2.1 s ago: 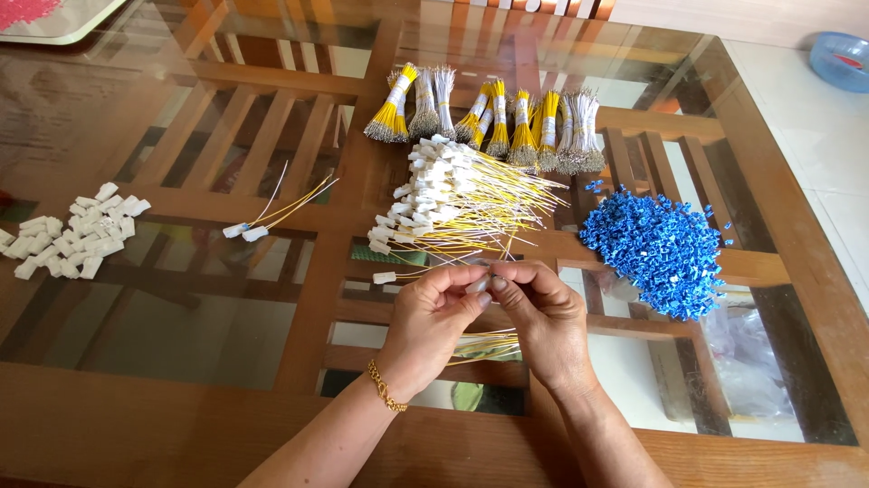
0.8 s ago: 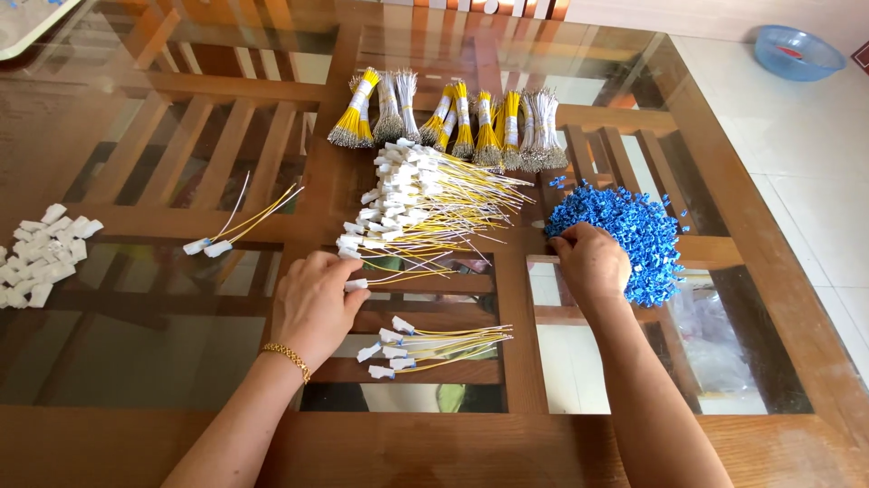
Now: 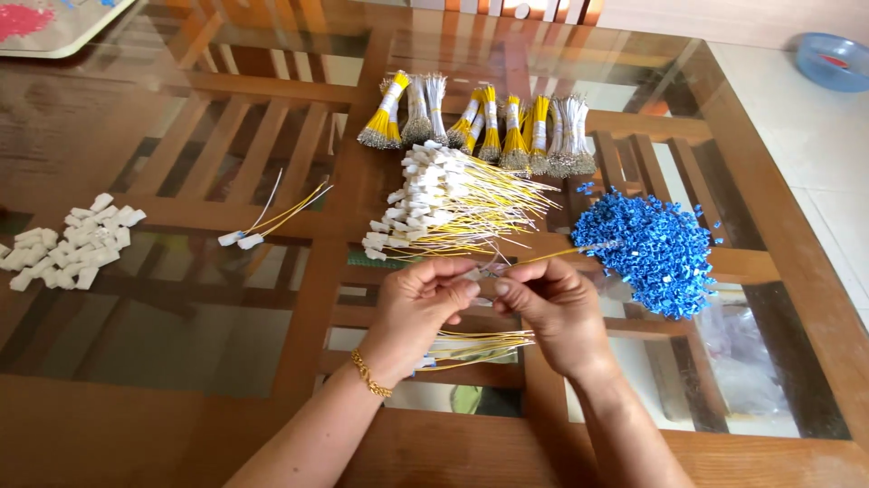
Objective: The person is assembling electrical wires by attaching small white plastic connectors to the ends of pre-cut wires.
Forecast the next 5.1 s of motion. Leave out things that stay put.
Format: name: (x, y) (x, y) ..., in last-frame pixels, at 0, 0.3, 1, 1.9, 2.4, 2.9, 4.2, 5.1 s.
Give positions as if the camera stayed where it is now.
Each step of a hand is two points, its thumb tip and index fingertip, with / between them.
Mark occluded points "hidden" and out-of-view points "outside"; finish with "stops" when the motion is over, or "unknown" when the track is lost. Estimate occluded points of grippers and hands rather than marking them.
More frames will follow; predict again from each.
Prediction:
yellow and white wire pair with white connector: (513, 264) (504, 264) (509, 272) (497, 284) (460, 331) (460, 331) hidden hidden
yellow and white wire pair with white connector: (405, 258) (405, 258) (405, 258) (405, 258) (405, 258) (404, 269) (486, 283) (491, 275)
left hand: (476, 288)/(473, 267) (484, 296)/(481, 271) (491, 315)/(506, 289) (462, 300)/(476, 287) (411, 311)/(431, 298) (378, 274)/(372, 270) (467, 311)/(474, 296) (465, 293)/(474, 284)
right hand: (500, 287)/(511, 281) (487, 288)/(496, 279) (503, 297)/(501, 286) (491, 331)/(476, 294) (598, 275)/(617, 283) (574, 282)/(575, 274) (476, 314)/(469, 294) (466, 308)/(479, 290)

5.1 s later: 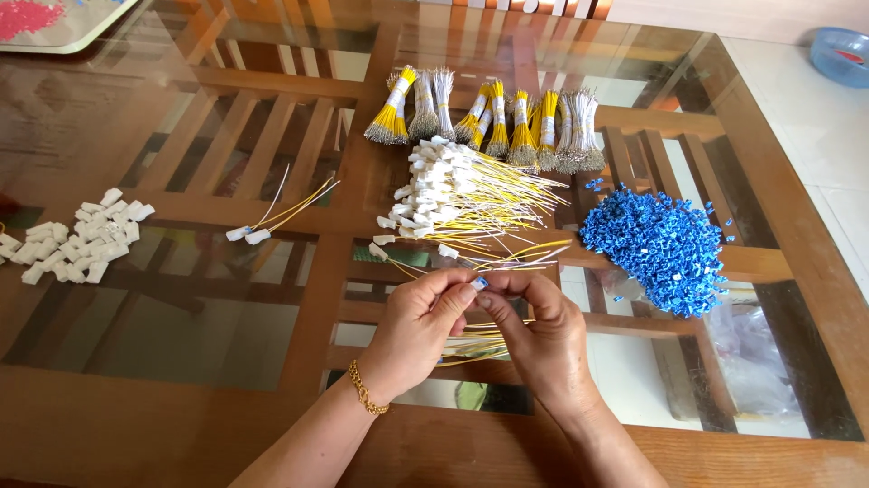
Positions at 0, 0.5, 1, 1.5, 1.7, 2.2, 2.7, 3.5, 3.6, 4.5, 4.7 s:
yellow and white wire pair with white connector: (500, 268) (497, 273) (497, 277) (493, 280) (490, 281) (460, 299) (458, 303) hidden hidden hidden hidden
yellow and white wire pair with white connector: (405, 266) (405, 266) (405, 266) (405, 266) (405, 266) (405, 266) (421, 270) (490, 264) (500, 268) (498, 276) (497, 276)
left hand: (473, 286)/(482, 278) (479, 291)/(485, 283) (483, 296)/(489, 283) (476, 303)/(483, 288) (470, 306)/(480, 289) (417, 299)/(433, 285) (381, 265)/(393, 253) (468, 276)/(468, 257) (483, 283)/(484, 266) (494, 305)/(495, 287) (493, 302)/(496, 285)
right hand: (473, 301)/(487, 284) (484, 295)/(488, 285) (494, 298)/(496, 290) (484, 306)/(488, 299) (481, 315)/(481, 300) (616, 306)/(621, 291) (624, 312)/(631, 297) (583, 290)/(583, 286) (550, 293)/(541, 280) (509, 284)/(501, 278) (500, 291)/(495, 281)

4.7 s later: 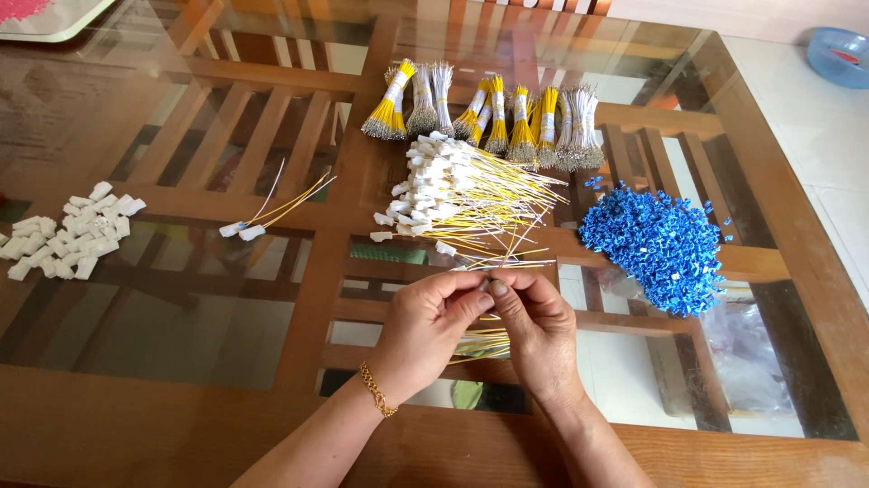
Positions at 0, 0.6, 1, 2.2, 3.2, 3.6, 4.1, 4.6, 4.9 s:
yellow and white wire pair with white connector: (494, 271) (493, 262) (475, 299) hidden hidden hidden hidden hidden hidden
yellow and white wire pair with white connector: (491, 259) (491, 259) (491, 259) (510, 256) (509, 264) (462, 299) (459, 296) hidden hidden
yellow and white wire pair with white connector: (468, 255) (468, 255) (468, 255) (468, 255) (468, 255) (468, 255) (472, 251) (492, 238) (493, 228)
left hand: (490, 297)/(493, 280) (467, 294)/(474, 276) (429, 322)/(440, 308) (484, 292)/(483, 269) (485, 295)/(488, 276) (418, 312)/(425, 297) (439, 251)/(448, 242) (455, 259)/(457, 247) (463, 257)/(466, 241)
right hand: (497, 286)/(491, 276) (483, 310)/(473, 279) (639, 287)/(643, 282) (495, 286)/(492, 273) (491, 306)/(481, 276) (610, 257)/(609, 245) (593, 255)/(603, 249) (598, 255)/(605, 259) (588, 259)/(598, 251)

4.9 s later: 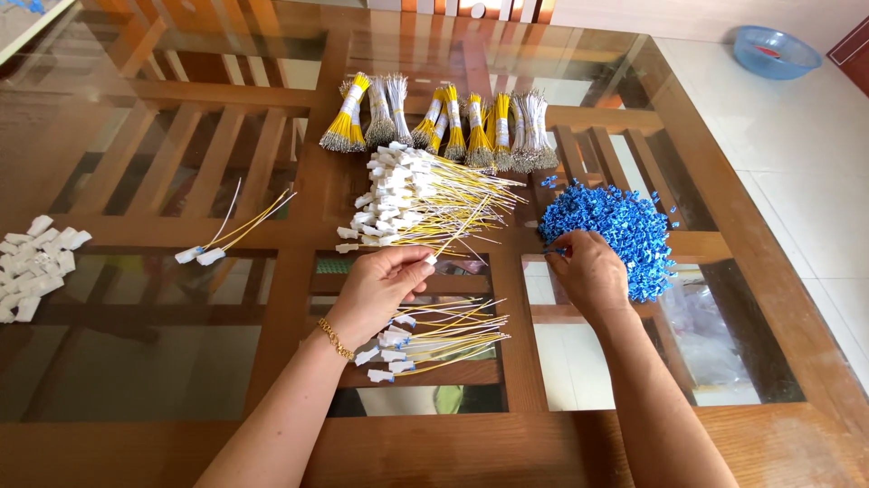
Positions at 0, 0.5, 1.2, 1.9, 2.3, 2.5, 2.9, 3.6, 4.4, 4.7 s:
yellow and white wire pair with white connector: (455, 237) (445, 226) (456, 264) (459, 262) (455, 265) (449, 264) (451, 264) (451, 262) (442, 318) (442, 318)
small blue plastic clip: (554, 251) (540, 244) (500, 255) (451, 269) (445, 270) (442, 270) (446, 269) (422, 274) hidden hidden
left hand: (429, 268)/(431, 251) (423, 264)/(426, 245) (447, 282)/(449, 264) (442, 280)/(447, 264) (443, 282)/(446, 264) (439, 277)/(441, 262) (439, 279)/(443, 265) (415, 271)/(426, 267) (390, 249)/(386, 235) (393, 249)/(391, 242)
right hand: (552, 259)/(561, 250) (539, 255)/(543, 249) (453, 273)/(451, 270) (453, 276)/(451, 269) (452, 277)/(453, 272) (447, 286)/(443, 267) (452, 286)/(448, 270) (549, 252)/(547, 239) (542, 247)/(550, 246) (494, 257)/(486, 248)

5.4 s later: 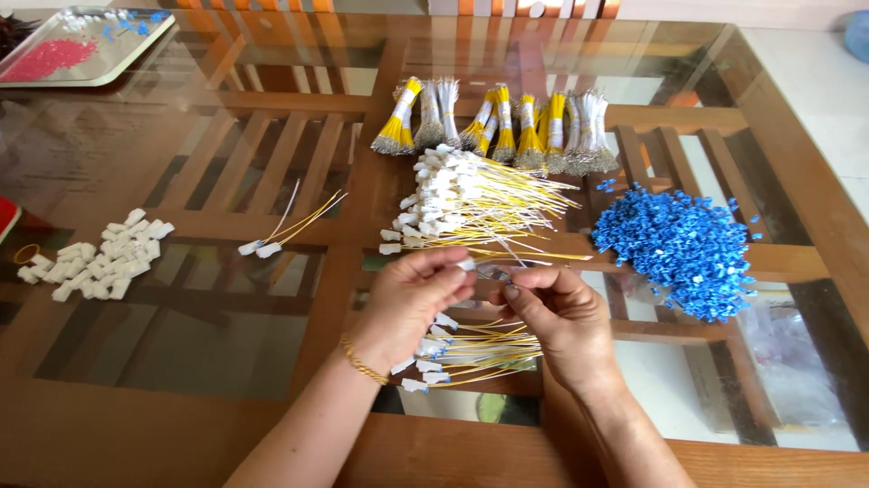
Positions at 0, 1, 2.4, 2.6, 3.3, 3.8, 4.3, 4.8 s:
yellow and white wire pair with white connector: (505, 262) (506, 276) (486, 327) (486, 327) hidden hidden hidden hidden
yellow and white wire pair with white connector: hidden hidden hidden (466, 216) (464, 213) (518, 239) (530, 269) (520, 274)
left hand: (461, 276)/(464, 249) (499, 301)/(496, 279) (437, 268)/(446, 263) (442, 231)/(440, 221) (441, 225)/(440, 200) (498, 287)/(502, 258) (525, 302)/(521, 277) (514, 295)/(513, 276)
right hand: (509, 294)/(515, 280) (500, 296)/(497, 278) (625, 262)/(638, 269) (613, 254)/(624, 260) (544, 272)/(546, 262) (539, 306)/(540, 295) (534, 287)/(530, 278) (517, 294)/(514, 282)

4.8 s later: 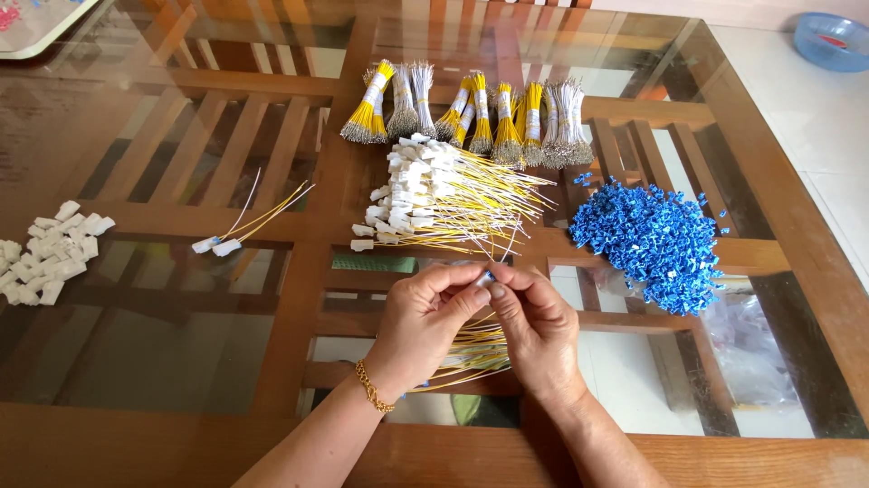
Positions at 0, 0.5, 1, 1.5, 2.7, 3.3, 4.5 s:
yellow and white wire pair with white connector: (494, 267) (492, 268) (486, 263) (464, 319) hidden hidden hidden
yellow and white wire pair with white connector: hidden hidden hidden hidden (488, 242) (473, 265) (441, 328)
small blue plastic clip: (489, 275) (485, 276) (462, 278) hidden hidden hidden hidden
left hand: (488, 290)/(487, 269) (479, 292)/(481, 274) (455, 281)/(468, 264) (421, 297)/(439, 304) (453, 282)/(457, 266) (464, 287)/(464, 272) (385, 287)/(395, 284)
right hand: (491, 288)/(488, 275) (483, 290)/(483, 278) (532, 253)/(519, 241) (580, 243)/(593, 255) (471, 277)/(473, 265) (464, 279)/(462, 266) (584, 254)/(596, 250)

